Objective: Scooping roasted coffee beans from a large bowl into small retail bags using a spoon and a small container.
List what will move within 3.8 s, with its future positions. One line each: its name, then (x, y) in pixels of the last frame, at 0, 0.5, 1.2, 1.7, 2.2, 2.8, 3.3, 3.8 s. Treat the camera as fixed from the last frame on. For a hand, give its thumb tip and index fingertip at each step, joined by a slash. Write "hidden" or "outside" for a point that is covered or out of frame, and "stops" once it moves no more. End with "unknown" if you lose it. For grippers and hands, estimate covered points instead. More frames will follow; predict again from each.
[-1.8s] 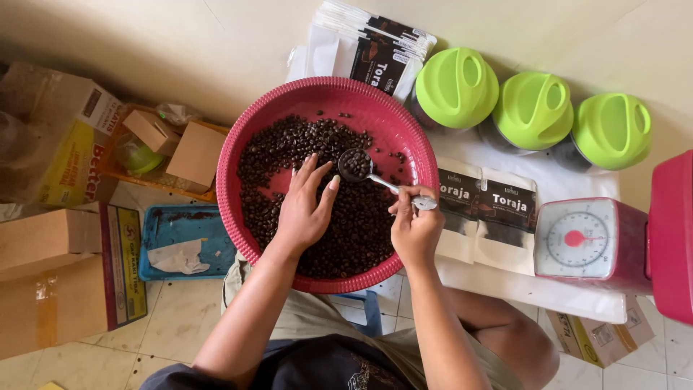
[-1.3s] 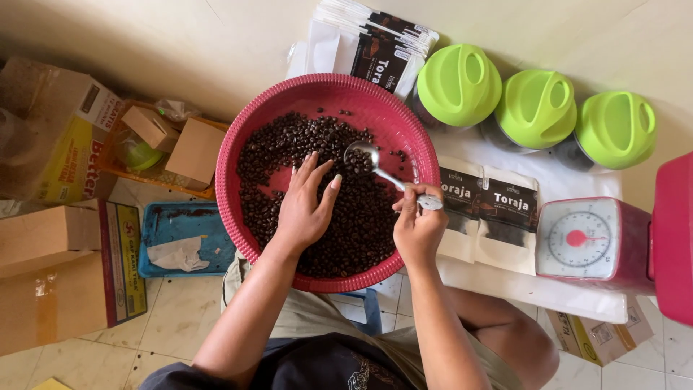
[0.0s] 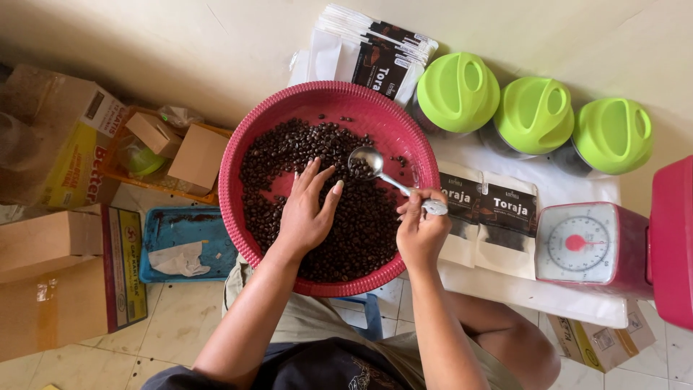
metal spoon: (394, 183) (392, 185) (393, 183) (393, 181) (394, 181) (398, 181) (400, 184) (480, 220)
left hand: (342, 185)/(335, 169) (342, 185)/(334, 168) (342, 185)/(335, 168) (343, 185)/(336, 168) (342, 185)/(336, 168) (342, 185)/(336, 168) (344, 189)/(334, 168) (389, 202)/(391, 174)
right hand: (417, 195)/(416, 197) (413, 195)/(414, 198) (415, 193)/(416, 196) (416, 192)/(418, 195) (416, 193)/(416, 195) (419, 192)/(420, 195) (422, 191)/(424, 195) (509, 228)/(510, 229)

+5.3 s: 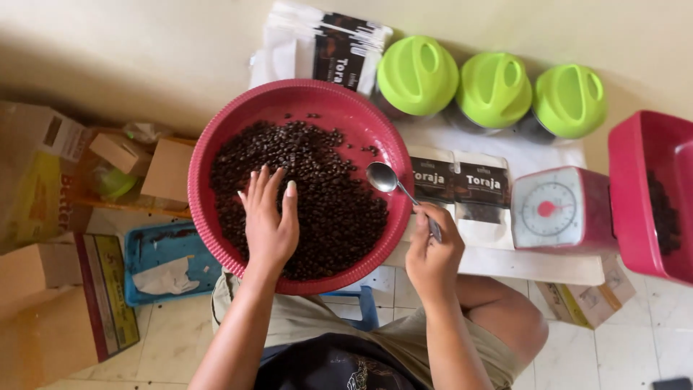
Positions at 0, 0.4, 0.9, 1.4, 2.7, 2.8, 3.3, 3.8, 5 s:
metal spoon: (405, 192) (340, 197) (353, 191) (357, 187) (360, 188) (355, 189) (360, 186) (361, 186) (353, 194)
right hand: (428, 212)/(421, 209) (358, 194)/(351, 201) (376, 195)/(371, 196) (378, 197)/(373, 197) (383, 197)/(377, 197) (376, 198)/(372, 198) (381, 197)/(376, 197) (383, 197)/(380, 197) (376, 203)/(371, 203)

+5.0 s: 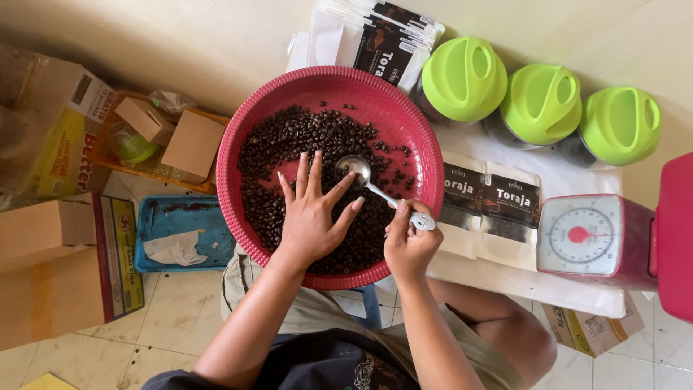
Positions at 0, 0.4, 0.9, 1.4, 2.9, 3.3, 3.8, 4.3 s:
metal spoon: (382, 194) (381, 194) (384, 195) (382, 195) (390, 193) (405, 204) outside outside
left hand: (361, 203)/(355, 176) (364, 206)/(358, 181) (354, 200)/(344, 167) (359, 207)/(351, 173) (325, 182)/(323, 158) (344, 195)/(341, 170) (368, 203)/(366, 178) (382, 201)/(378, 179)
right hand: (405, 206)/(400, 206) (406, 207)/(401, 206) (406, 207)/(401, 207) (405, 207)/(400, 207) (413, 205)/(408, 204) (429, 217)/(423, 216) outside outside

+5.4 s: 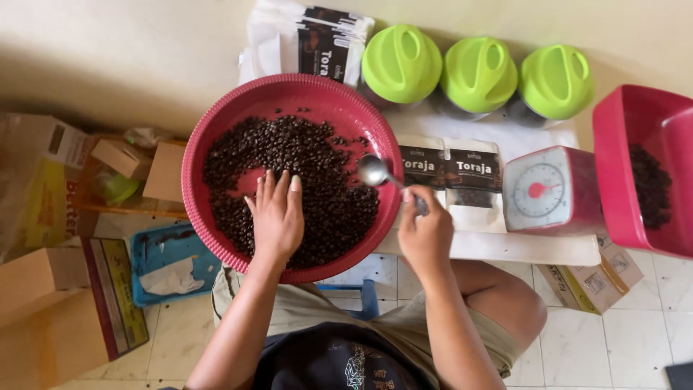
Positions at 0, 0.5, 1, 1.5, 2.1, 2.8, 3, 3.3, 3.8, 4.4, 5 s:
metal spoon: (397, 184) (357, 193) (367, 190) (376, 191) (383, 189) (387, 183) (389, 183) (393, 182) (391, 186) (377, 199) (375, 200)
left hand: (298, 182)/(287, 173) (287, 185)/(288, 167) (286, 183)/(291, 169) (289, 184)/(292, 169) (289, 183)/(293, 170) (292, 183)/(294, 171) (290, 184)/(294, 172) (290, 184)/(294, 172) (291, 185)/(296, 172) (335, 215)/(331, 186) (341, 221)/(338, 190)
right hand: (410, 195)/(405, 193) (380, 190)/(372, 194) (391, 189)/(382, 195) (402, 193)/(395, 200) (412, 189)/(404, 197) (418, 186)/(409, 192) (420, 185)/(412, 192) (425, 184)/(415, 192) (424, 187)/(414, 194) (406, 198)/(398, 206) (404, 198)/(396, 206)

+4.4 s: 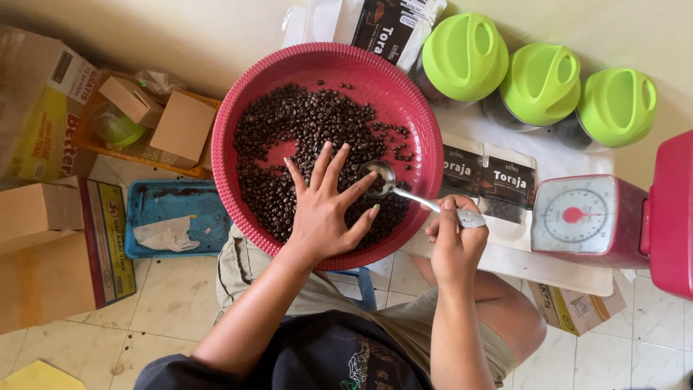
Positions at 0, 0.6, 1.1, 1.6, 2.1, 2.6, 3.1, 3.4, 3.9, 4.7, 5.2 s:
metal spoon: (417, 198) (415, 198) (416, 199) (413, 201) (412, 201) (414, 200) (417, 202) (414, 202) (411, 203) (453, 203) outside
left hand: (376, 208)/(375, 177) (380, 215)/(380, 182) (362, 198)/(366, 169) (353, 202)/(364, 179) (357, 203)/(366, 175) (350, 199)/(363, 180) (354, 208)/(368, 195) (357, 212)/(369, 196) (358, 201)/(363, 185) (360, 201)/(366, 180) (380, 198)/(387, 182)
right hand: (449, 203)/(437, 209) (447, 203)/(435, 209) (450, 204)/(438, 210) (447, 206)/(436, 213) (444, 205)/(433, 213) (445, 206)/(435, 214) (446, 207)/(434, 214) (442, 207)/(431, 214) (440, 209)/(429, 216) (476, 210)/(463, 216) outside

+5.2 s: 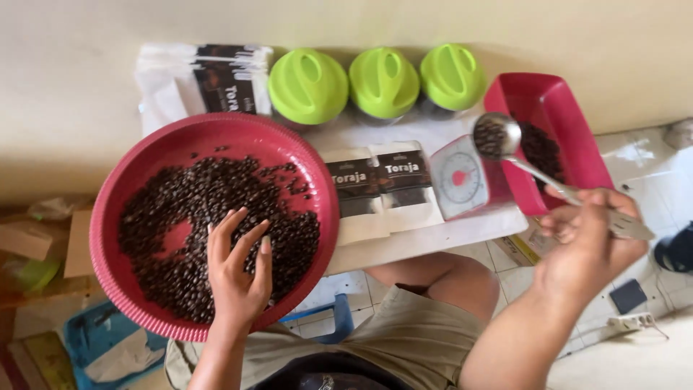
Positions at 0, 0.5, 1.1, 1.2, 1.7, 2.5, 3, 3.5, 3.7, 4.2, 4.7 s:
metal spoon: (549, 181) (619, 182) (304, 229) (285, 240) (253, 241) (257, 216) stops
left hand: (265, 241)/(267, 224) (261, 239)/(264, 220) (227, 245)/(225, 228) (216, 247)/(211, 231) (202, 232)/(187, 207) (236, 237)/(222, 204) (225, 241)/(211, 208) (213, 206)/(204, 177) (211, 207)/(202, 178) (212, 209)/(205, 180) (224, 236)/(208, 203)
right hand: (589, 198)/(586, 196) (642, 212)/(625, 212) (343, 229)/(336, 226) (327, 230)/(325, 214) (279, 256)/(273, 244) (265, 245)/(258, 226) (256, 229)/(249, 207) (225, 207)/(217, 181) (231, 198)/(226, 171) (234, 206)/(227, 185) (237, 267)/(230, 247)

